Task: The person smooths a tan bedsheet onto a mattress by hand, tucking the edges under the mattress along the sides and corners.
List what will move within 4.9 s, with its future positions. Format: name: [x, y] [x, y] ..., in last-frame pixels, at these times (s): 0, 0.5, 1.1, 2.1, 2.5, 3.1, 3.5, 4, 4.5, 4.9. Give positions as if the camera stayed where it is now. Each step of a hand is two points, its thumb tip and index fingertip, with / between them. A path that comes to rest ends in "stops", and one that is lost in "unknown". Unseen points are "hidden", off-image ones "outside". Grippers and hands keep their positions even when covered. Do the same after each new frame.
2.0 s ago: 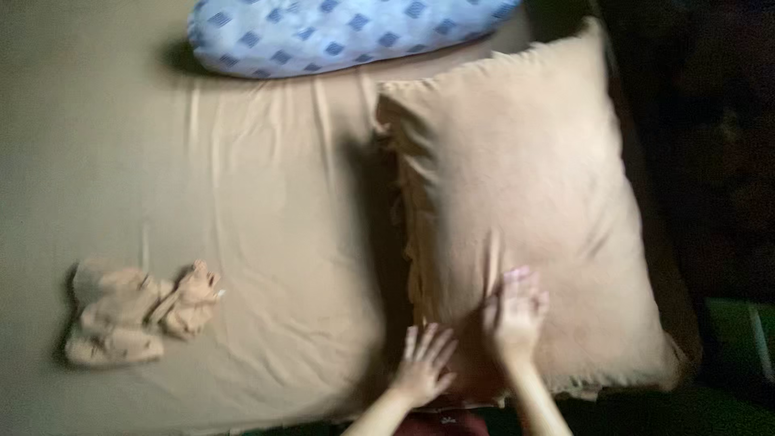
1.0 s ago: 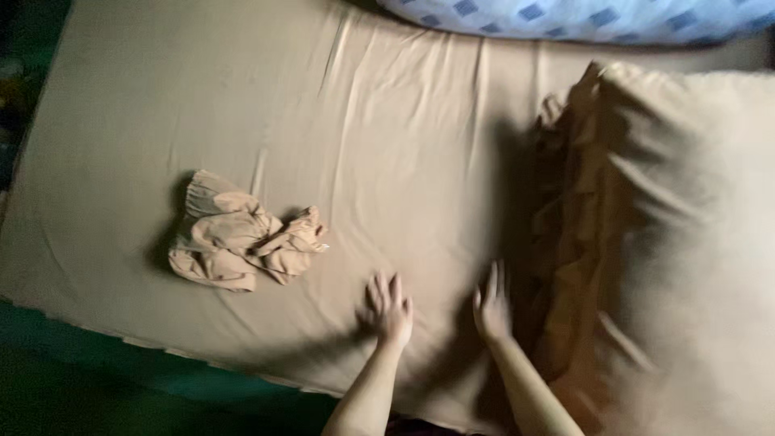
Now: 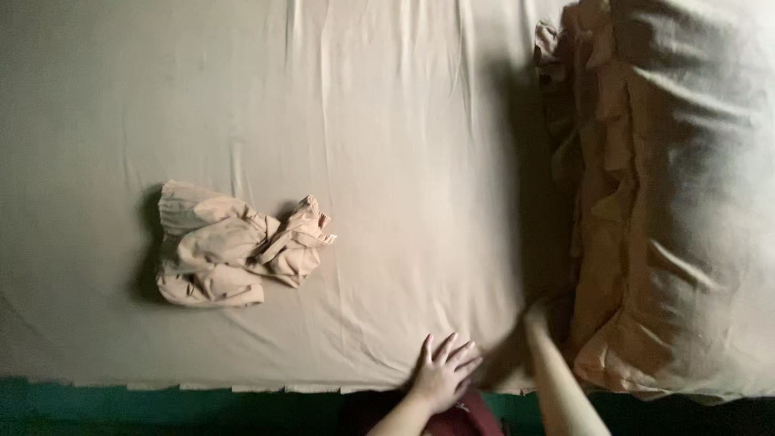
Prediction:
crumpled tan cloth bundle: [240, 247] [250, 240] [434, 169] [410, 175] [425, 173] [554, 181] [361, 200] [382, 226] [371, 211] [325, 145]
tan bedsheet: [363, 145] [334, 123] stops
left hand: [467, 373]/[477, 350] [313, 239]/[296, 230] [379, 192]/[365, 171] [396, 231]/[398, 203] [389, 234]/[379, 213] [345, 321]/[312, 313] [311, 278]/[278, 262] [309, 347]/[282, 330] [303, 271]/[264, 246] [334, 221]/[305, 197]
right hand: [496, 280]/[519, 258] [446, 249]/[465, 221] [447, 195]/[471, 174] [400, 210]/[434, 175] [436, 210]/[483, 175] [528, 227]/[552, 198] [376, 228]/[390, 200] [396, 317]/[415, 297] [371, 260]/[405, 238] [320, 169]/[338, 145]

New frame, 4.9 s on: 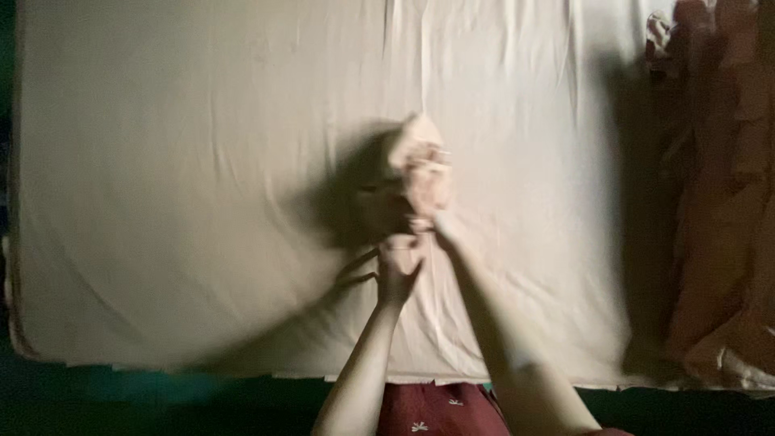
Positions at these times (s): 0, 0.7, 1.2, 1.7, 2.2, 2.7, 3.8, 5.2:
crumpled tan cloth bundle: [414, 179] [349, 180] [401, 212] [445, 209] [449, 231] stops
tan bedsheet: [363, 133] [363, 133] [363, 133] [363, 133] [362, 165] [369, 183] [339, 206] [260, 233]
left hand: [425, 260]/[395, 234] [394, 234]/[352, 231] [384, 284]/[364, 274] [423, 277]/[419, 262] [338, 352]/[323, 325] [410, 338]/[398, 304] [216, 355]/[188, 333] [185, 342]/[198, 322]
right hand: [417, 205]/[431, 180] [469, 225]/[484, 205] [497, 335]/[502, 306] [439, 347]/[447, 320] [358, 388]/[352, 351] [473, 318]/[491, 295] [274, 349]/[272, 326] [239, 351]/[251, 336]

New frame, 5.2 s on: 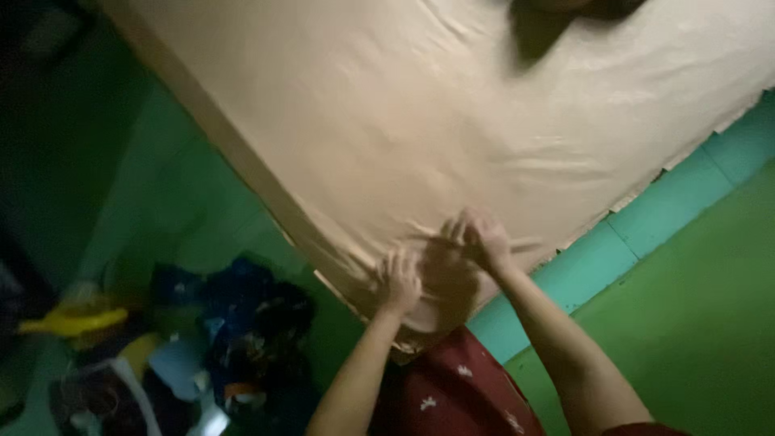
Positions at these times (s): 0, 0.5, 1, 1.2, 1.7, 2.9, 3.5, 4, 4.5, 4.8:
tan bedsheet: [424, 109] [415, 87] [402, 80] [402, 83] [435, 72] outside outside outside outside outside
left hand: [415, 274]/[413, 249] [416, 354]/[410, 313] [396, 278]/[381, 255] [406, 316]/[388, 291] [354, 226]/[344, 188] [287, 106]/[298, 84] [257, 136]/[267, 110] [287, 14]/outside [283, 40]/[296, 14] [291, 19]/outside
right hand: [468, 240]/[472, 215] [420, 343]/[414, 316] [415, 283]/[412, 255] [410, 326]/[397, 299] [378, 222]/[414, 186] [347, 127]/[365, 114] [280, 127]/[286, 98] [331, 61]/[359, 48] [333, 66]/[358, 55] [337, 44]/[363, 30]

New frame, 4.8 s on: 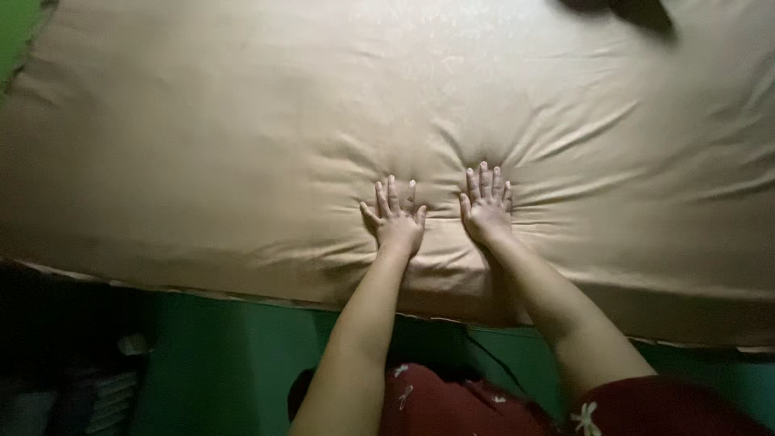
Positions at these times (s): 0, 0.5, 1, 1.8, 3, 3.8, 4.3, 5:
tan bedsheet: [387, 115] [400, 104] [413, 97] [418, 68] [434, 119] [440, 103] [442, 96] [439, 96]
left hand: [423, 206]/[410, 180] [417, 214]/[404, 186] [425, 217]/[409, 184] [435, 180]/[419, 151] [443, 191]/[432, 162] [501, 251]/[500, 242] [503, 268]/[495, 266] [497, 279]/[498, 272]
right hand: [461, 195]/[472, 168] [458, 204]/[470, 175] [453, 213]/[468, 183] [454, 157]/[469, 134] [500, 199]/[503, 176] [555, 268]/[562, 254] [577, 280]/[570, 272] [554, 283]/[553, 270]

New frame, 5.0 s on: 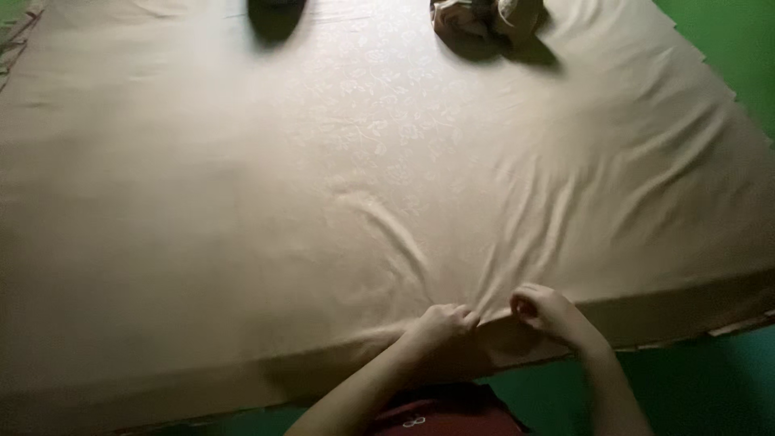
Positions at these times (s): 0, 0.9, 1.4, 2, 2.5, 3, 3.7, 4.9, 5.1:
tan bedsheet: [363, 170] [362, 185] [338, 204] [394, 189] [396, 181] [401, 173] [438, 157] [435, 159] [423, 168]
left hand: [468, 330]/[467, 323] [459, 353]/[446, 345] [495, 337]/[502, 325] [511, 372]/[500, 351] [506, 374]/[504, 363] [539, 243]/[532, 212] [579, 225]/[557, 187] [602, 286]/[606, 246] [514, 218]/[503, 181]
right hand: [521, 321]/[517, 308] [530, 325]/[523, 317] [554, 313]/[551, 303] [567, 350]/[573, 327] [593, 363]/[588, 359] [556, 216]/[567, 201] [600, 197]/[624, 177] [662, 192]/[695, 182] [560, 179]/[582, 157]

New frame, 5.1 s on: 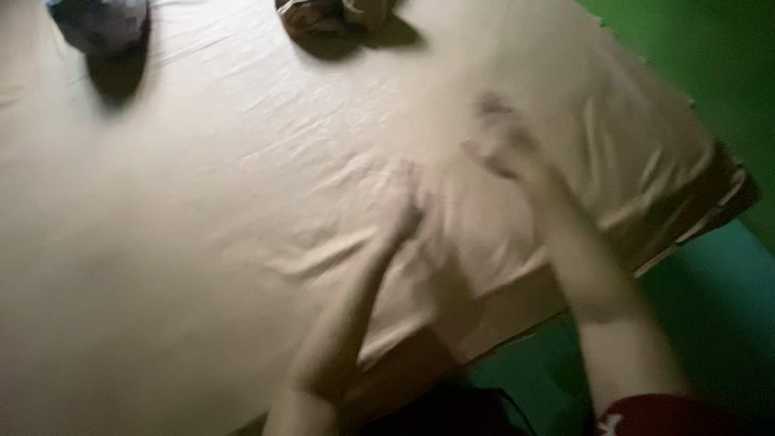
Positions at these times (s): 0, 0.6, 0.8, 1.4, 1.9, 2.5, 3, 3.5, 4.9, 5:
tan bedsheet: [315, 176] [239, 191] [227, 194] [191, 220] [200, 233] [188, 240] [193, 241] [216, 241] [176, 272] [165, 270]
left hand: [423, 202]/[402, 165] [368, 303]/[354, 263] [262, 240]/[230, 216] [294, 356]/[293, 351] [279, 382]/[279, 382] [274, 384]/[272, 387] [289, 392]/[291, 390] [312, 414]/[303, 402] [252, 312]/[243, 305] [224, 307]/[213, 300]
right hand: [467, 143]/[484, 113] [404, 287]/[393, 280] [328, 229]/[321, 204] [311, 309]/[306, 306] [326, 356]/[327, 355] [334, 357]/[327, 351] [335, 375]/[327, 370] [339, 396]/[333, 369] [259, 290]/[259, 261] [244, 301]/[242, 268]

